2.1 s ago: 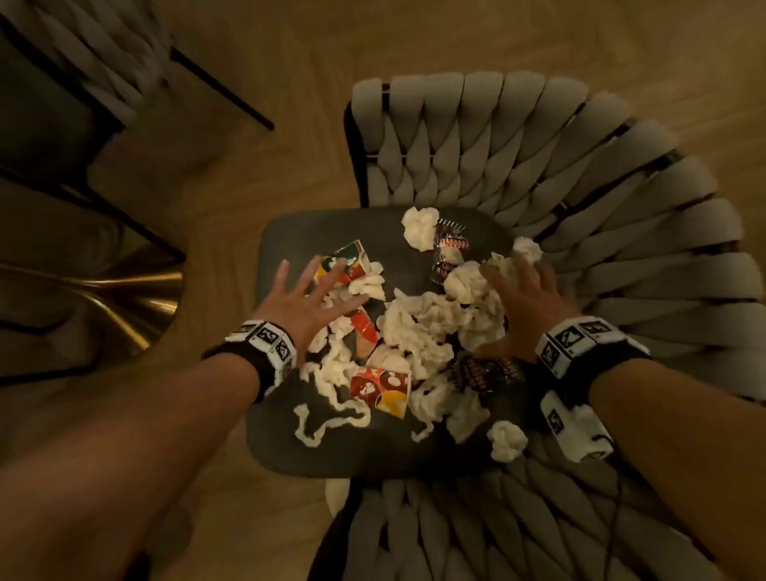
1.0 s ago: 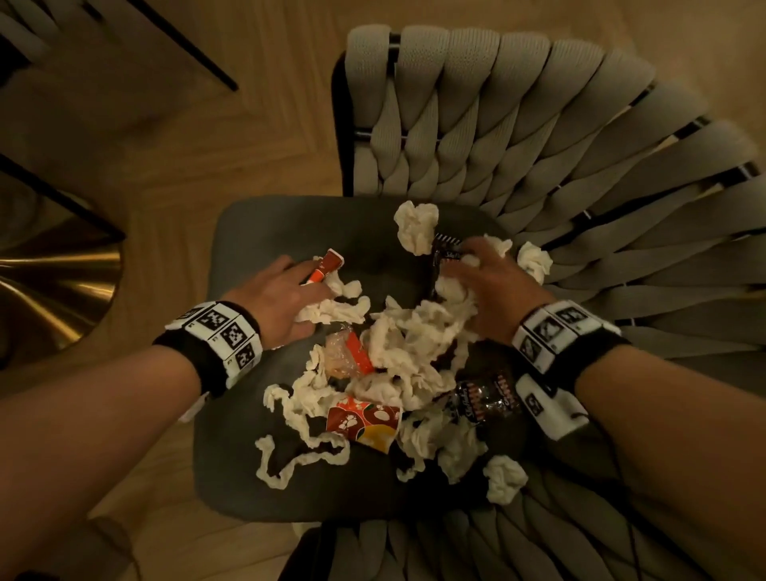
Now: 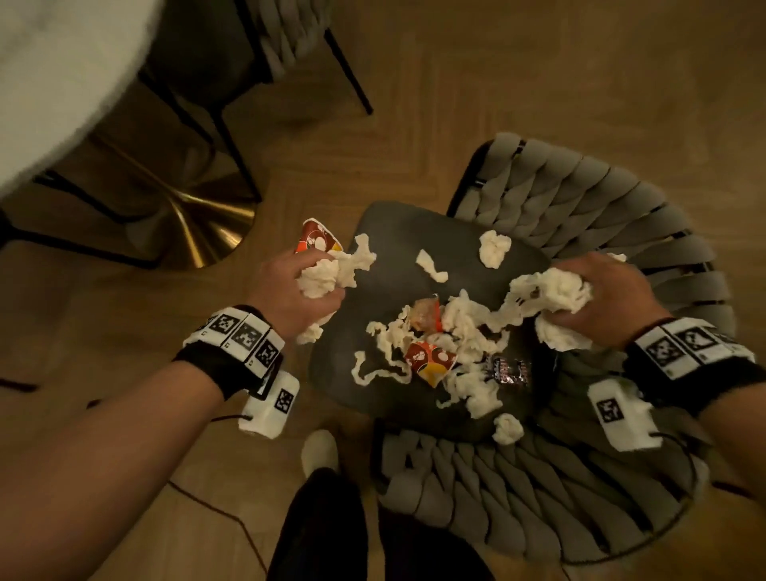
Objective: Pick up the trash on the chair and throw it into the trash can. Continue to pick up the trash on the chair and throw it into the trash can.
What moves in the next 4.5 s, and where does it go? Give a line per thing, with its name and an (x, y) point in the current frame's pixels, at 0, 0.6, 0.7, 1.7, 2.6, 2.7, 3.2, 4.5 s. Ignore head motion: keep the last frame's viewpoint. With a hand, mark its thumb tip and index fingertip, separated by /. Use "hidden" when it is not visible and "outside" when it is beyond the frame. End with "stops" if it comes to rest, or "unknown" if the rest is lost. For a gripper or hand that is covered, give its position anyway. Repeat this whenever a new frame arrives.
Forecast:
tissue bunch with red snack wrapper: (326, 264) outside outside (12, 474) (12, 474) (12, 474) hidden hidden
large white tissue bunch with dark wrapper: (551, 300) (33, 373) outside hidden (62, 468) (48, 473) hidden hidden
tissue bunch with red and yellow wrapper: (432, 356) (432, 356) (432, 356) (432, 356) (432, 356) (432, 356) (432, 356) (455, 353)
left hand: (346, 294)/(340, 267) outside outside unknown
right hand: (546, 320)/(552, 275) (45, 409)/(90, 330) outside unknown

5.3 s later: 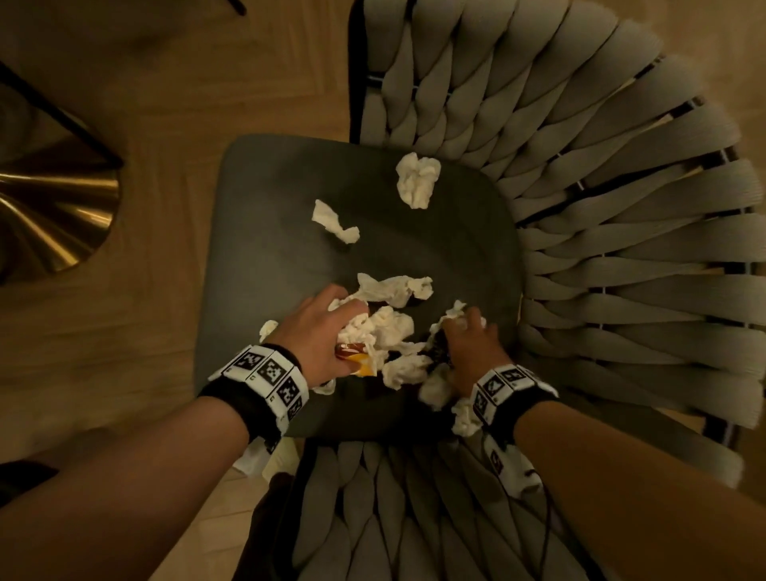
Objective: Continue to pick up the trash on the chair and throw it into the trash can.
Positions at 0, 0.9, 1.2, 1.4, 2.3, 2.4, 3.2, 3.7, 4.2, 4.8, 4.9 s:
tissue bunch with red and yellow wrapper: (365, 341) (299, 344) (302, 337) (302, 339) (286, 337) (260, 347) outside outside outside hidden hidden
tissue bunch with dark striped candy wrapper: (449, 339) (385, 354) (385, 298) (381, 317) (415, 207) (441, 214) outside outside outside outside outside
left hand: (357, 370)/(366, 313) (311, 373)/(307, 314) (314, 367)/(309, 306) (316, 366)/(310, 309) (307, 368)/(289, 303) (286, 380)/(262, 308) outside outside outside outside outside
right hand: (449, 374)/(447, 330) (401, 376)/(362, 356) (401, 325)/(373, 291) (388, 323)/(370, 303) (405, 218)/(411, 199) (427, 226)/(431, 203) outside outside outside outside outside

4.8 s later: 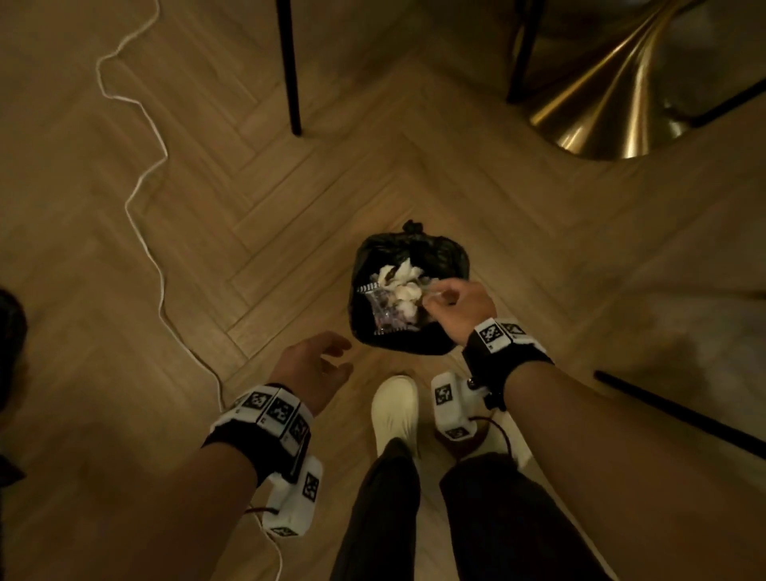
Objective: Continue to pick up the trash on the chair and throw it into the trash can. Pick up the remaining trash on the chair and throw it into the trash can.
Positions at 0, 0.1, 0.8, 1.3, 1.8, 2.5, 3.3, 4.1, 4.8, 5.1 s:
left hand: (351, 364)/(352, 347) (357, 372)/(360, 354) outside outside outside outside outside outside outside outside
right hand: (420, 298)/(427, 291) (451, 323)/(451, 319) unknown

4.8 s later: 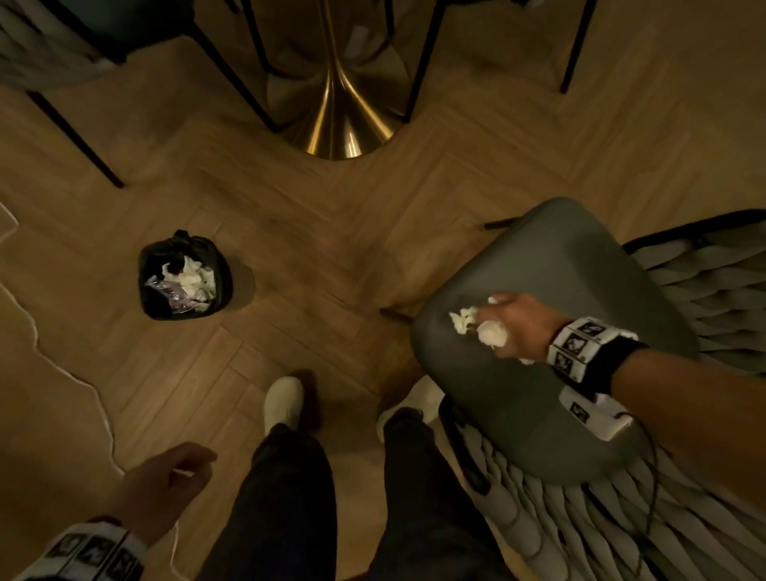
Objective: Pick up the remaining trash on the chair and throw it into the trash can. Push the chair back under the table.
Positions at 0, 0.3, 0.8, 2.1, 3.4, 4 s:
bunch of white tissue scraps: (483, 327) (369, 290) (132, 276) (188, 285) stops
left hand: (205, 484)/(216, 476) (65, 447)/(62, 440) outside outside outside outside
right hand: (493, 350)/(475, 326) (354, 335)/(343, 296) (79, 296)/(85, 273) (128, 425)/(146, 417) outside outside

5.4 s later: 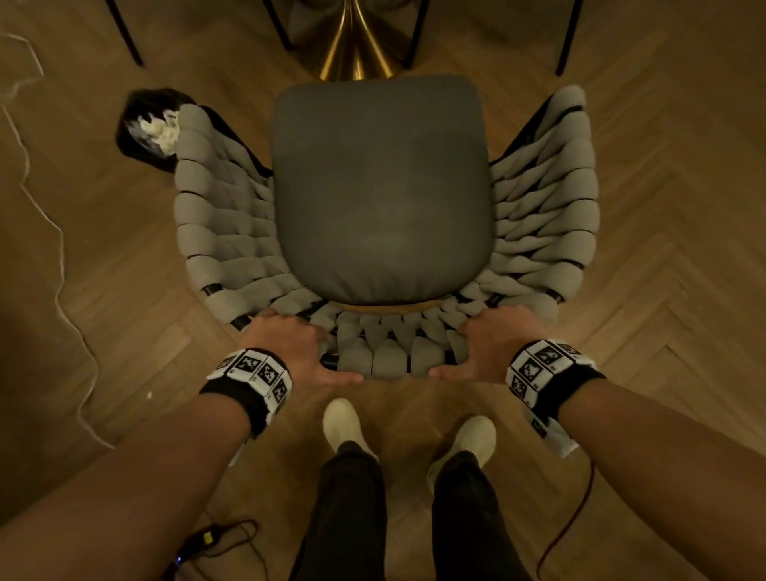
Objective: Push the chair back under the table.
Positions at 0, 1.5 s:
gray chair with woven backrest: (385, 234) (332, 61)
left hand: (368, 383)/(326, 351) (240, 55)/(216, 69)
right hand: (430, 379)/(474, 354) (297, 55)/(356, 78)

